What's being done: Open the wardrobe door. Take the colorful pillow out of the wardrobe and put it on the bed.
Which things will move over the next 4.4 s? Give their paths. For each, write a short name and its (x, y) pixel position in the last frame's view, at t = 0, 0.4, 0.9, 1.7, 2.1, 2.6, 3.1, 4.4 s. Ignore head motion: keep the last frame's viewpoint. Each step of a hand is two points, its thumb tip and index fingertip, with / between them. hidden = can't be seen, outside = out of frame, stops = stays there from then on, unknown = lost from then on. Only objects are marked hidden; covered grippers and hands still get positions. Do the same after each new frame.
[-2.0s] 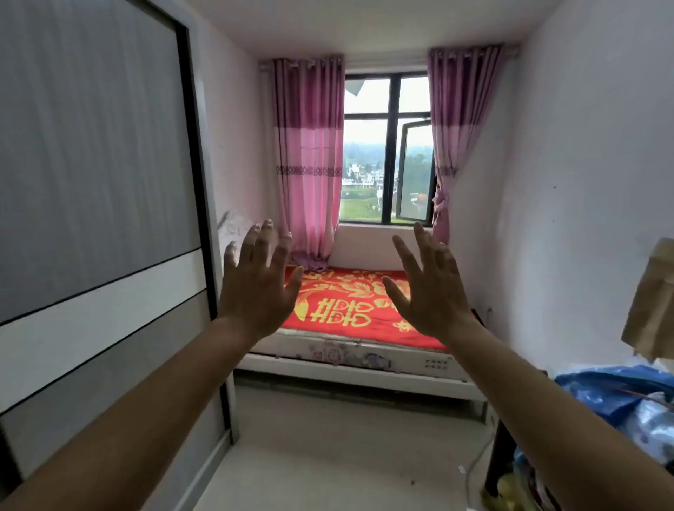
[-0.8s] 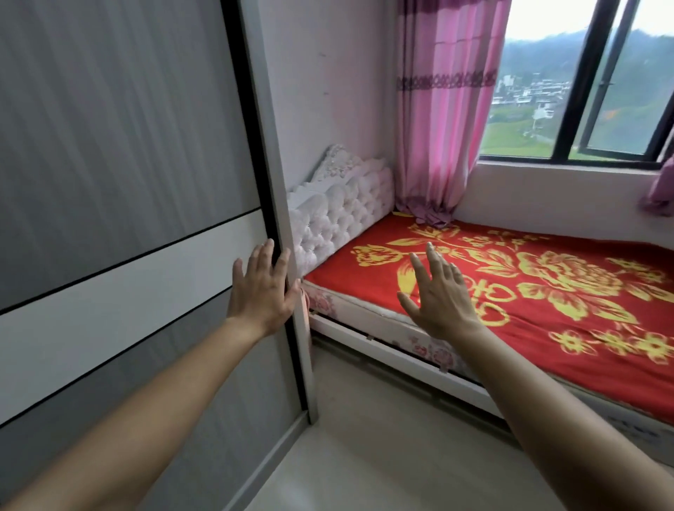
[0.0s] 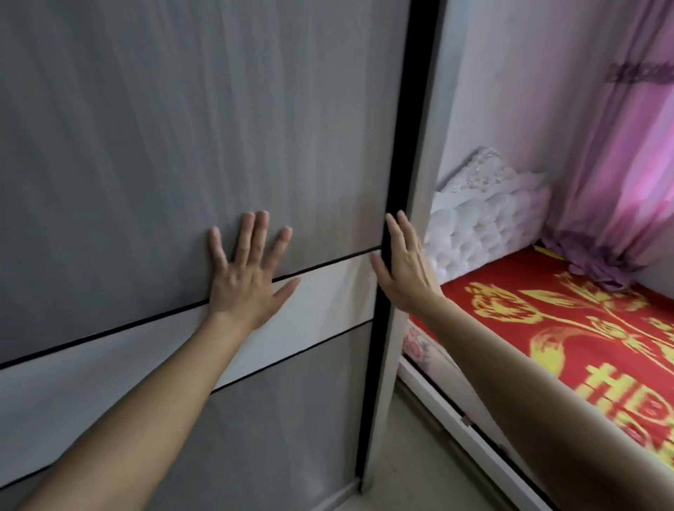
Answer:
grey sliding wardrobe door: (211, 269) (209, 275) (174, 297) outside outside outside outside outside
left hand: (295, 277)/(282, 227) (297, 273)/(286, 230) (266, 276)/(250, 236) (81, 386)/(7, 355) outside outside outside (246, 448)/(238, 429)
right hand: (374, 252)/(393, 215) (360, 231)/(387, 209) (346, 250)/(367, 223) (224, 345)/(230, 293) (129, 389)/(133, 327) (30, 445)/(1, 368) (9, 471)/outside (290, 435)/(285, 414)

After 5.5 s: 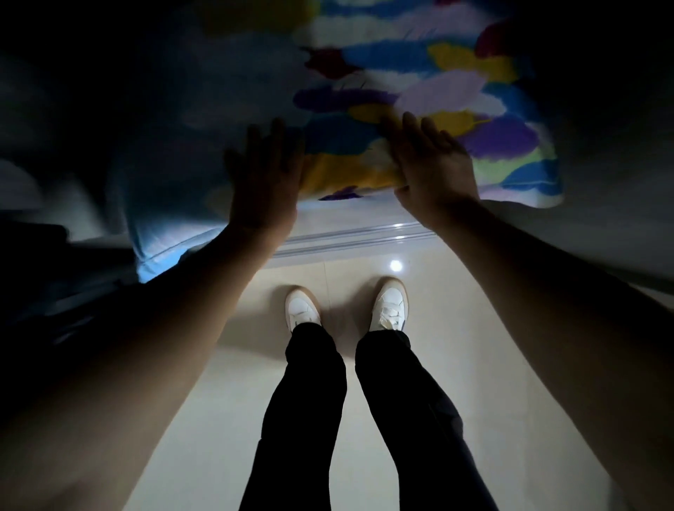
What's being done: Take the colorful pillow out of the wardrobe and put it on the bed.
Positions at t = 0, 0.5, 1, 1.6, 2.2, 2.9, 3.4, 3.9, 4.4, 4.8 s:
colorful patterned pillow: (332, 105) (409, 141) (548, 494) hidden hidden hidden hidden hidden hidden outside
left hand: (279, 174)/(290, 128) (240, 204)/(277, 153) outside/(390, 336) unknown
right hand: (403, 175)/(392, 117) (478, 185)/(443, 90) outside unknown

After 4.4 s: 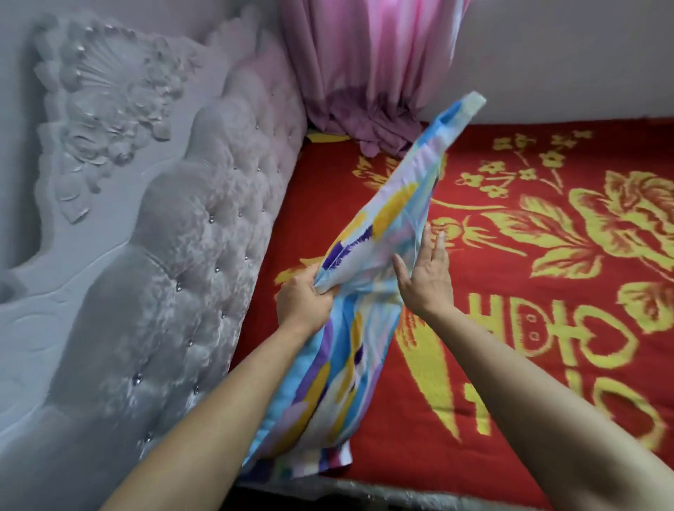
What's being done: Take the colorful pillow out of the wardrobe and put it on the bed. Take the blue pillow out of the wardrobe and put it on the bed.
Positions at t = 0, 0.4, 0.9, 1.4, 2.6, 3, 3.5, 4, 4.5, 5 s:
colorful patterned pillow: (358, 295) (367, 286) (361, 303) (351, 291) (319, 270) (310, 280) stops
left hand: (339, 286)/(332, 275) (320, 269)/(310, 257) (308, 323)/(289, 315) (288, 289)/(287, 289) (298, 338)/(287, 324) (298, 287)/(267, 254) unknown
right hand: (396, 257)/(430, 229) (364, 278)/(383, 267) (376, 327)/(396, 309) (382, 298)/(411, 293) (357, 336)/(363, 317) (399, 246)/(408, 202) (589, 256)/outside unknown

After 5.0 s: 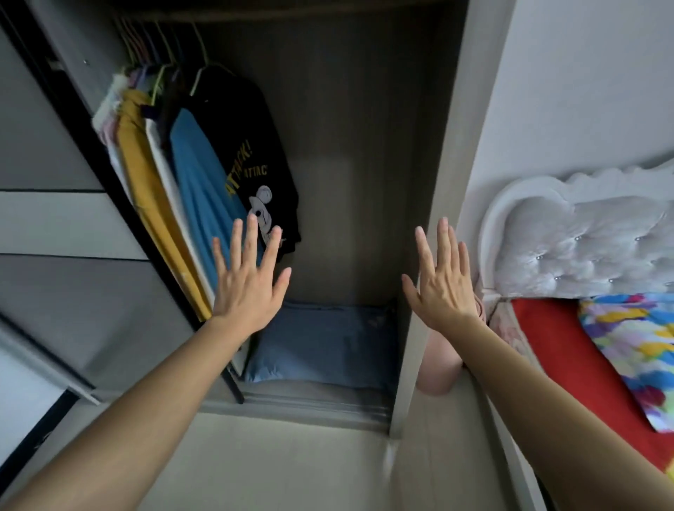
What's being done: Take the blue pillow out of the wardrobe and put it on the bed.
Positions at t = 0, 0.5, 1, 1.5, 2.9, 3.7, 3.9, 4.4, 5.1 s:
plain blue pillow: (321, 346) (321, 346) (321, 346) (321, 346) (324, 352) (317, 362) (318, 362) (313, 369) (320, 374)
left hand: (287, 267)/(272, 226) (231, 261)/(222, 225) (286, 293)/(284, 268) (295, 322)/(296, 298) (298, 375)/(303, 357) (286, 366)/(294, 344) (296, 379)/(301, 349) (285, 354)/(292, 352) (291, 343)/(303, 342)
right hand: (408, 277)/(424, 230) (312, 281)/(324, 242) (335, 301)/(349, 275) (331, 319)/(342, 299) (341, 376)/(337, 360) (331, 371)/(335, 347) (338, 368)/(335, 352) (331, 359)/(329, 350) (346, 372)/(347, 352)

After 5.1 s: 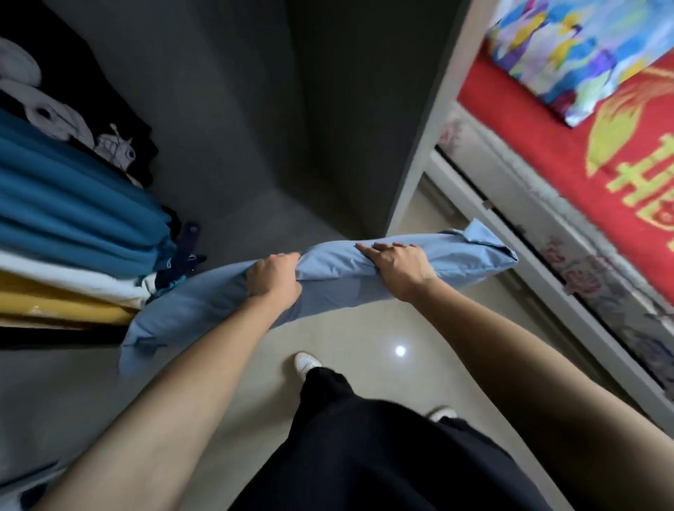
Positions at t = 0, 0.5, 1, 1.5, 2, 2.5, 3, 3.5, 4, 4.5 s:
plain blue pillow: (332, 279) (630, 285) outside outside outside outside outside (588, 8) outside (606, 3)
left hand: (287, 277)/(297, 264) (573, 256)/(596, 231) outside outside outside outside outside outside outside outside
right hand: (378, 262)/(359, 240) outside outside outside outside outside outside (608, 9)/(623, 17) outside (651, 20)/(633, 55)

